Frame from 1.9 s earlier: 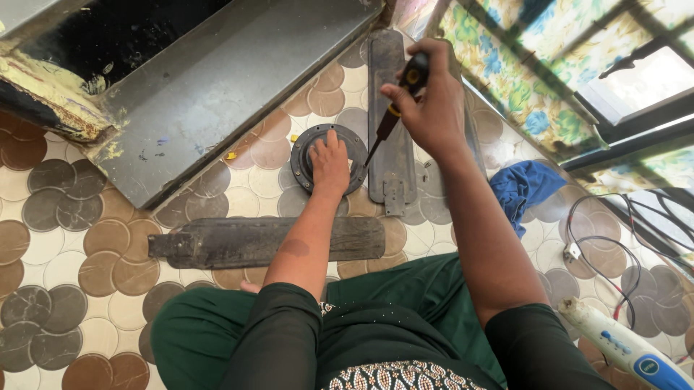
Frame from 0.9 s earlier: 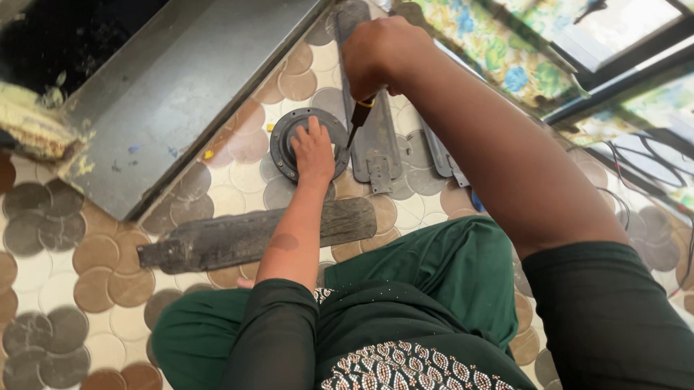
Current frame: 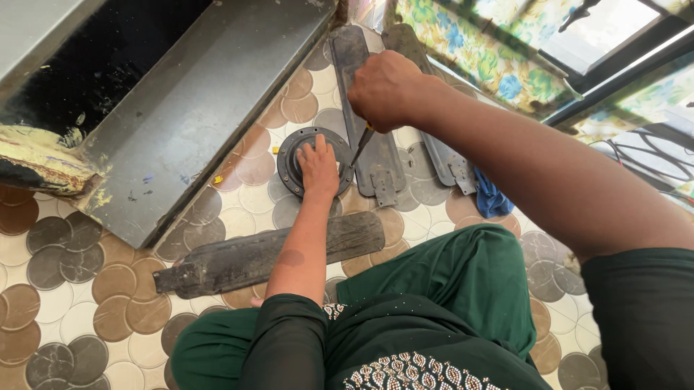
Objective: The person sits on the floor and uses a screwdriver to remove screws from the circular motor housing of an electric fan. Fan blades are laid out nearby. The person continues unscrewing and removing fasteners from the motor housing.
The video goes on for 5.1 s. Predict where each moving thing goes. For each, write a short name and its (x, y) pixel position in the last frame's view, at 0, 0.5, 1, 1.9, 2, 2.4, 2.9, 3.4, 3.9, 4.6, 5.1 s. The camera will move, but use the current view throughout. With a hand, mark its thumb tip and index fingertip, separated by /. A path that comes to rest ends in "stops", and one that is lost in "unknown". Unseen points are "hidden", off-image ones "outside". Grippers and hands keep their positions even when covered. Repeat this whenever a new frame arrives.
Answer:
black and yellow screwdriver: (369, 130) (383, 119) (403, 134) (394, 120) (393, 121) (378, 131) (375, 132) (380, 128) (388, 117) (376, 142) (414, 151)
left hand: (329, 160)/(327, 151) (336, 169)/(325, 148) (334, 170)/(323, 150) (334, 170)/(321, 149) (334, 170)/(321, 149) (328, 160)/(324, 149) (330, 159)/(327, 150) (341, 168)/(327, 152) (346, 179)/(332, 155) stops
right hand: (382, 116)/(382, 111) (394, 122)/(407, 103) (415, 122)/(437, 114) (405, 106)/(415, 106) (403, 107)/(411, 106) (384, 119)/(405, 105) (386, 117)/(389, 108) (394, 113)/(416, 114) (403, 97)/(414, 99) (402, 131)/(421, 121) (433, 164)/(413, 150)

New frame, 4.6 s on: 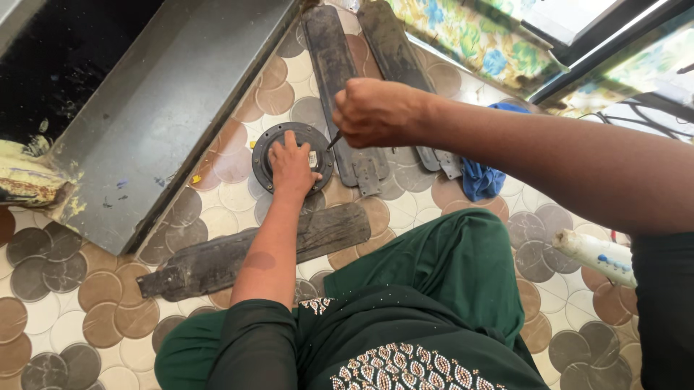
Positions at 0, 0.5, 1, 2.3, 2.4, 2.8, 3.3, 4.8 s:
black and yellow screwdriver: (338, 135) (382, 140) (320, 81) (382, 100) (380, 100) (368, 99) (365, 98) (365, 110)
left hand: (320, 177)/(307, 150) (323, 176)/(307, 150) (318, 152)/(309, 127) (314, 175)/(261, 144) (315, 176)/(261, 144) (315, 175)/(262, 144) (316, 169)/(259, 145) (318, 165)/(263, 147)
right hand: (364, 122)/(382, 110) (402, 153)/(382, 139) (323, 108)/(315, 81) (338, 146)/(338, 140) (337, 145)/(336, 140) (334, 145)/(332, 140) (329, 144)/(329, 137) (322, 138)/(329, 141)

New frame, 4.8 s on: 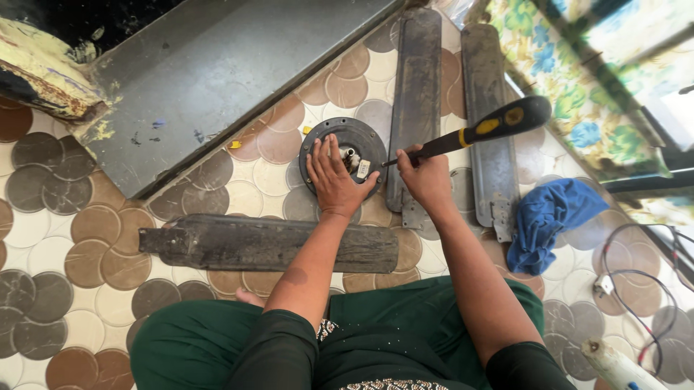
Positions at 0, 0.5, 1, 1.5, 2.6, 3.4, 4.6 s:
black and yellow screwdriver: (458, 140) (460, 142) (437, 159) (439, 128) (427, 177) (484, 140) (454, 110)
left hand: (376, 172)/(331, 137) (375, 172)/(330, 137) (377, 170)/(336, 134) (376, 175)/(343, 131) (377, 169)/(332, 133) stops
right hand: (398, 152)/(403, 156) (427, 135)/(418, 148) (419, 138)/(407, 163) (409, 126)/(416, 152) (394, 158)/(401, 160) (408, 155)/(425, 134) (415, 134)/(425, 118)

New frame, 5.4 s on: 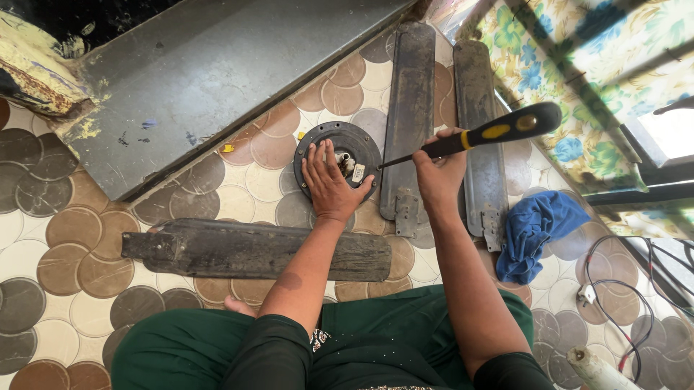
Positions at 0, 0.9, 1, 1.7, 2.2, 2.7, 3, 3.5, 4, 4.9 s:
black and yellow screwdriver: (459, 142) (446, 149) (422, 161) stops
right hand: (417, 152)/(438, 135) (424, 163)/(430, 164) (404, 177)/(410, 177) (380, 168)/(388, 165) (383, 171)/(389, 166) (384, 170)/(387, 164) stops

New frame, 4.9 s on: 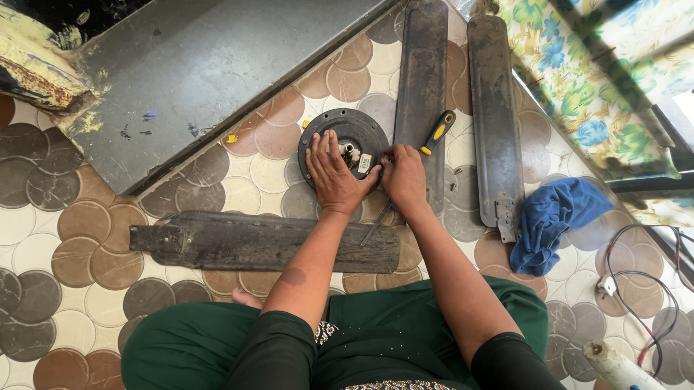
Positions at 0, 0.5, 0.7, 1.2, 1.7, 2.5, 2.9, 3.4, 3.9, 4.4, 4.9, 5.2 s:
round black fan motor housing: (344, 153) (344, 153) (343, 154) (342, 152) (343, 154) (342, 154) (342, 154) (344, 155) (345, 154) (345, 156) (358, 153) (353, 140)
small metal screw: hidden hidden hidden hidden hidden hidden hidden (395, 161) (424, 177) (453, 184) (430, 177) (424, 175)
left hand: (377, 165)/(331, 132) (376, 165)/(331, 132) (376, 165)/(330, 132) (375, 165)/(330, 132) (375, 166)/(330, 132) (375, 166)/(330, 133) (375, 167)/(330, 134) (376, 167)/(331, 134) (377, 166)/(332, 133) (378, 167)/(331, 135) (391, 170)/(363, 136) (421, 179)/(418, 165)
right hand: (386, 160)/(389, 157) (386, 159)/(391, 157) (387, 160)/(389, 153) (385, 159)/(390, 156) (387, 161)/(389, 153) (388, 161)/(387, 152) (391, 160)/(390, 154) (398, 165)/(400, 156) (423, 179)/(424, 170) (447, 191)/(453, 180) (425, 187)/(430, 175) (421, 186)/(424, 175)

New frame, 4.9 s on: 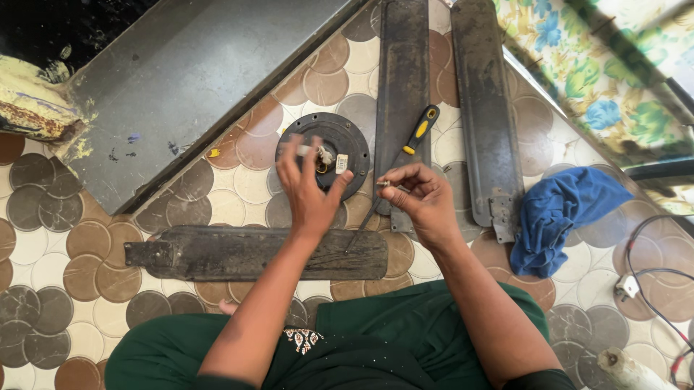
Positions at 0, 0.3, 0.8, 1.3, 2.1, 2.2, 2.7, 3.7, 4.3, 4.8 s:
black and yellow screwdriver: (403, 158) (403, 158) (403, 158) (403, 158) (403, 158) (403, 158) (403, 158) (403, 158) (397, 151) (400, 119)
round black fan motor housing: (322, 158) (316, 146) (316, 146) (316, 146) (316, 146) (316, 146) (316, 146) (315, 141) (316, 147) (316, 147)
left hand: (353, 175)/(319, 143) (366, 189)/(364, 174) (368, 188)/(363, 178) (368, 189)/(370, 179) (369, 191)/(369, 176) (368, 190)/(369, 174) (370, 189)/(361, 154) (327, 167)/(317, 135) (371, 217)/(366, 204) (365, 184)/(359, 166)
right hand: (387, 193)/(392, 179) (381, 192)/(386, 179) (382, 196)/(387, 181) (384, 192)/(389, 182) (384, 190)/(384, 183) (384, 189)/(383, 182) (388, 179)/(391, 177) (390, 158)/(419, 155) (385, 161)/(400, 172) (386, 158)/(388, 155)

